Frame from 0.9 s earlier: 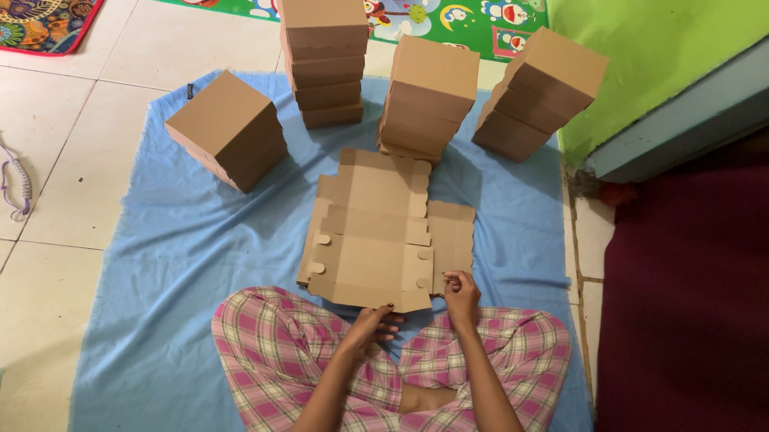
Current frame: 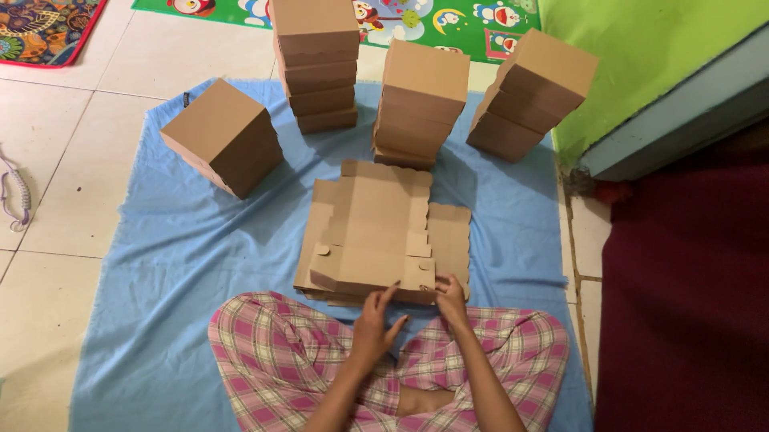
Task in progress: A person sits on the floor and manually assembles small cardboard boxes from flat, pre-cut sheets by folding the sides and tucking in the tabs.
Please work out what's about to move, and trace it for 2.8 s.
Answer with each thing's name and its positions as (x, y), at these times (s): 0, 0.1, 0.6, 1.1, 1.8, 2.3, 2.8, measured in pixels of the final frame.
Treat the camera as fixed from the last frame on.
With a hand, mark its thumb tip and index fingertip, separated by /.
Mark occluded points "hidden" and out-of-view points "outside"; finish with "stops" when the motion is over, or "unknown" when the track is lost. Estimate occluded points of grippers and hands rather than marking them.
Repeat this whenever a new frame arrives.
flat pre-cut cardboard box sheet: (376, 234) (376, 235) (377, 234) (374, 229) (359, 238) (359, 239) (354, 245)
left hand: (406, 317)/(395, 281) (405, 316)/(401, 289) (393, 308)/(393, 304) (403, 293)/(405, 277) (403, 301)/(397, 286) (397, 298)/(396, 283) (395, 295)/(394, 283)
right hand: (425, 292)/(436, 275) (425, 296)/(425, 287) (417, 297)/(422, 302) (416, 286)/(416, 292) (413, 286)/(409, 284) (411, 289)/(408, 290) (416, 288)/(415, 282)

